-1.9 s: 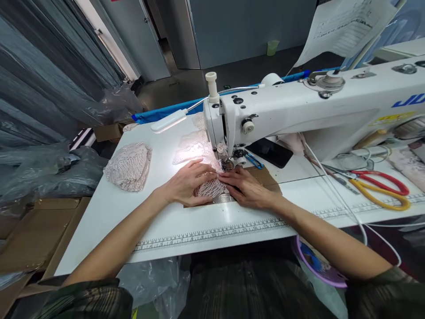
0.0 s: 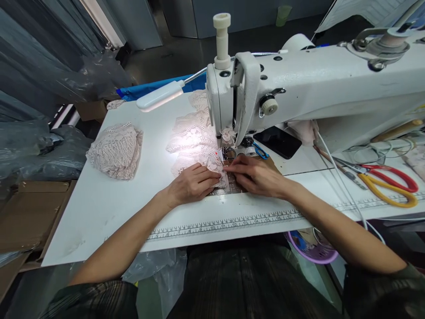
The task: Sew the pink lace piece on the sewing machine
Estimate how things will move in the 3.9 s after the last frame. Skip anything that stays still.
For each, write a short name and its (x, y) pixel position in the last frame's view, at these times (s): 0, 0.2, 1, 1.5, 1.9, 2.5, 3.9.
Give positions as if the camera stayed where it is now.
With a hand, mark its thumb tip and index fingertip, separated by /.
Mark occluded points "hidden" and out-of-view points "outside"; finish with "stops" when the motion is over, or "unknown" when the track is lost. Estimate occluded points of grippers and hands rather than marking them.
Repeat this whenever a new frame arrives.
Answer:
pink lace piece: (203, 163) (203, 164) (205, 165) (204, 166) (207, 172) stops
left hand: (216, 185)/(219, 185) (219, 187)/(222, 185) (221, 188)/(224, 186) (221, 188)/(225, 185) (216, 178)/(219, 169) (219, 182)/(221, 170) (220, 177)/(224, 164)

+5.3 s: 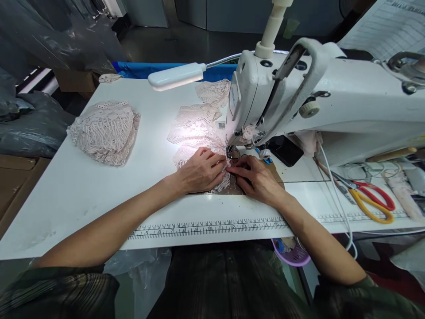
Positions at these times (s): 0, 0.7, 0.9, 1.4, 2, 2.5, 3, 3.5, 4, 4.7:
pink lace piece: (207, 166) (206, 165) (206, 165) (208, 163) (206, 154) (208, 151) (209, 151) (209, 154) stops
left hand: (225, 175)/(227, 166) (224, 170)/(227, 159) (224, 167)/(227, 157) (226, 180)/(229, 168) (223, 168)/(224, 164) (221, 172)/(227, 172) stops
right hand: (237, 179)/(226, 172) (236, 171)/(226, 165) (236, 169)/(225, 163) (249, 165)/(244, 161) (238, 179)/(226, 172) (239, 180)/(226, 177) (240, 181)/(227, 178) (243, 179)/(229, 176) stops

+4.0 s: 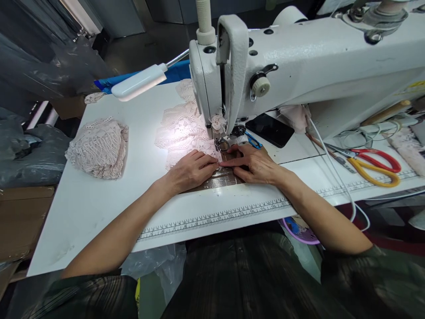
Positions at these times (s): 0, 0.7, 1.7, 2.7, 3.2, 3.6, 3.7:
left hand: (214, 169)/(218, 168) (215, 172)/(220, 167) (215, 172)/(219, 167) (214, 170)/(216, 155) (214, 170)/(215, 149) stops
right hand: (235, 167)/(220, 164) (233, 168)/(220, 167) (232, 168)/(220, 166) (228, 163)/(221, 156) (230, 152)/(228, 156) (232, 149)/(240, 151) (237, 146)/(243, 149)

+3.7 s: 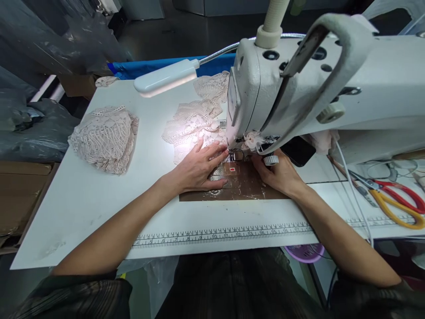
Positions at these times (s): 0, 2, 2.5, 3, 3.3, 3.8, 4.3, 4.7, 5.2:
pink lace piece: (203, 164) (200, 162) (200, 163) (201, 159) (200, 163) (197, 163) (201, 170) (202, 169) (203, 173)
blue thread snips: hidden hidden hidden hidden hidden hidden (276, 154) (270, 153) (268, 174)
left hand: (226, 182)/(228, 155) (209, 139)/(209, 136) (208, 143)/(207, 142) (202, 177)/(205, 182) (202, 173)/(202, 181) (200, 174)/(196, 185) (217, 162)/(222, 154) (223, 160)/(222, 151) (227, 164)/(229, 153)

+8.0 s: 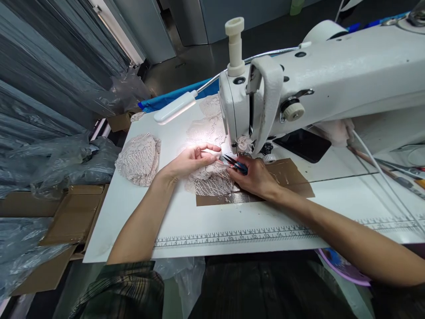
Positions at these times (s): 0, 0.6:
left hand: (220, 160)/(220, 154) (227, 169)/(225, 156)
right hand: (227, 172)/(230, 167) (234, 162)/(236, 174)

